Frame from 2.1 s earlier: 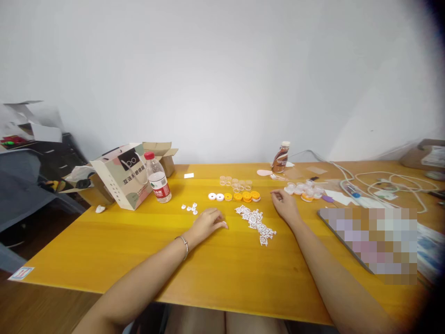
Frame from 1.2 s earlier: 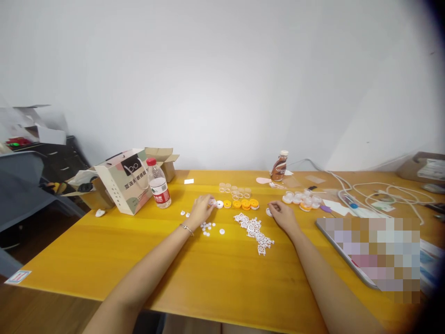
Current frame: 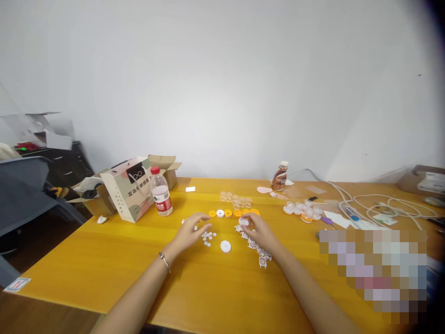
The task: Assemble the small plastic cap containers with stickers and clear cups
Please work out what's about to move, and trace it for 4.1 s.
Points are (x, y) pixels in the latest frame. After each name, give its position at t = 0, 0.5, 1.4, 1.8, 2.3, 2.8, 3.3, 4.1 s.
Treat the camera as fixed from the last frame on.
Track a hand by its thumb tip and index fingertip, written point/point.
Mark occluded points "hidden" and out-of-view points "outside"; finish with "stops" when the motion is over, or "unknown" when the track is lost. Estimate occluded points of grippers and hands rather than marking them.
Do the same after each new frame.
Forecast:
white round cap disc: (243, 222) (228, 223) stops
left hand: (210, 227)/(212, 221) (202, 230)/(206, 232) (197, 235)/(200, 238) (217, 242)/(220, 242) (225, 245)/(226, 244) stops
right hand: (244, 224)/(243, 218) (231, 225)/(229, 227) (237, 231)/(234, 230) (230, 251)/(224, 242) stops

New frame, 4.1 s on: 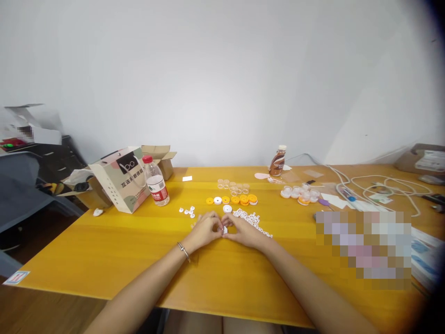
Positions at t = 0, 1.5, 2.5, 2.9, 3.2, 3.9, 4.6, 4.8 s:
white round cap disc: (225, 230) (224, 217) (223, 220) (226, 218) (228, 217) (226, 221) (223, 225) (221, 226)
left hand: (224, 231)/(223, 231) (209, 221)/(210, 221) (220, 220)/(219, 221) (209, 226)/(210, 226) (208, 231)/(208, 228) (211, 225)/(210, 228) (217, 221)/(218, 217) (218, 222)/(221, 224)
right hand: (225, 235)/(222, 226) (225, 222)/(225, 215) (221, 224)/(222, 216) (225, 219)/(229, 214) (226, 217)/(231, 213) (225, 222)/(229, 217) (221, 227)/(223, 221) (219, 228)/(220, 222)

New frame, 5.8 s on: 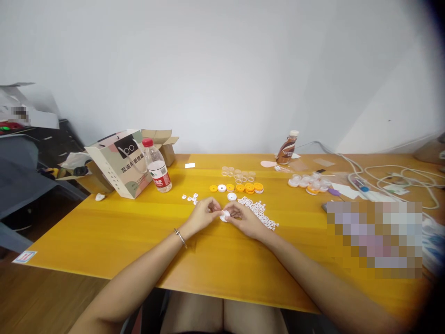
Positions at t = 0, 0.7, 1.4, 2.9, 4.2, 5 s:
white round cap disc: (225, 215) (227, 208) (246, 191) (235, 200) (230, 210) hidden
white round cap disc: (232, 197) (232, 197) (234, 197) hidden hidden (223, 202)
orange plastic cap: (240, 187) (240, 187) hidden (227, 197) (228, 208) (226, 221)
small white round sticker: (225, 214) (227, 208) (246, 191) (235, 200) hidden hidden
left hand: (224, 212)/(220, 211) (219, 204)/(222, 201) (229, 201)/(232, 196) (227, 198)/(230, 189) (225, 210)/(238, 201) (224, 228)/(233, 222)
right hand: (225, 217)/(224, 212) (229, 213)/(227, 202) (243, 195)/(247, 187) (233, 204)/(235, 194) (233, 209)/(230, 204) (257, 188)/(262, 190)

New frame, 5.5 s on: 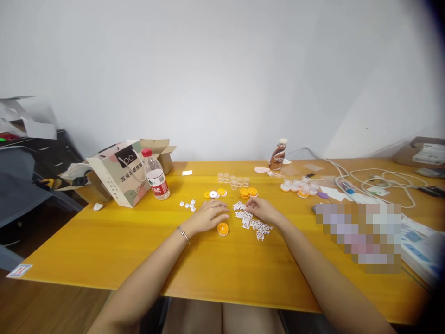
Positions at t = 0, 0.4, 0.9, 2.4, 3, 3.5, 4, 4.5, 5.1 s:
small white lattice insert: hidden (237, 208) (236, 206) (227, 206) (226, 207) (226, 206) (225, 207) (228, 207) (236, 200)
left hand: (228, 217)/(232, 213) (226, 212)/(233, 211) (219, 202)/(221, 197) (223, 208)/(225, 203) (226, 207)/(228, 202) (224, 206)/(226, 201) (224, 206)/(226, 203) (226, 207)/(229, 202) (227, 213)/(228, 213)
right hand: (246, 209)/(247, 208) (240, 211)/(240, 211) (239, 202)/(242, 204) (231, 206)/(229, 203) (230, 208)/(226, 203) (230, 206)/(226, 204) (228, 210)/(225, 206) (233, 207)/(232, 204) (237, 202)/(236, 197)

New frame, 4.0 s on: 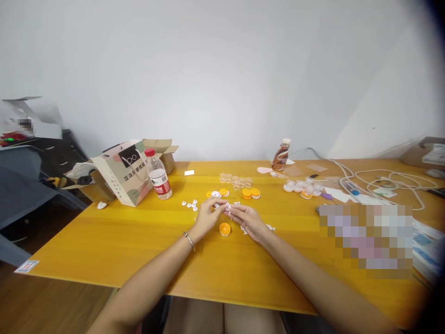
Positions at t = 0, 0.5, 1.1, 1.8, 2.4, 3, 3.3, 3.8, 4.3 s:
small white lattice insert: (227, 207) (230, 207) (238, 201) (230, 206) (228, 209) (229, 206) (230, 207) (228, 213) (224, 222)
left hand: (226, 206)/(228, 203) (228, 207)/(232, 202) (229, 213)/(231, 213) (228, 208)/(228, 206) (228, 207)/(229, 202) (228, 208)/(229, 204) (228, 210)/(233, 203) (228, 209)/(229, 210) (225, 222)/(225, 222)
right hand: (230, 210)/(227, 206) (235, 207)/(234, 204) (239, 202)/(238, 197) (233, 207)/(232, 203) (231, 208)/(230, 206) (230, 210)/(230, 205) (231, 211)/(231, 206) (229, 213)/(231, 205) (228, 237)/(229, 226)

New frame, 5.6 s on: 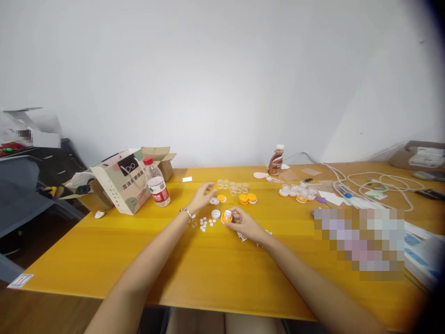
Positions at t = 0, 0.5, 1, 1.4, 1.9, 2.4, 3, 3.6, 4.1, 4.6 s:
small white lattice insert: (228, 213) (225, 211) (224, 209) (222, 214) (221, 215) (221, 217) (219, 217) (221, 220) (219, 216) (221, 216)
small clear cup: (220, 186) (220, 185) (218, 203) (220, 213) stops
left hand: (216, 191)/(216, 186) (221, 186)/(223, 181) (216, 203)/(216, 198) (222, 214)/(219, 208) (223, 217)/(217, 213) (220, 219)/(223, 213) (217, 219)/(223, 207) (220, 219)/(221, 216) (218, 218)/(224, 210) (219, 218)/(219, 217)
right hand: (226, 223)/(228, 217) (227, 220)/(227, 213) (227, 217)/(227, 211) (224, 221)/(224, 214) (226, 223)/(222, 215) (224, 224)/(221, 224) (224, 222)/(221, 225) (224, 225)/(224, 226) (226, 221)/(221, 222) (226, 223)/(220, 214)

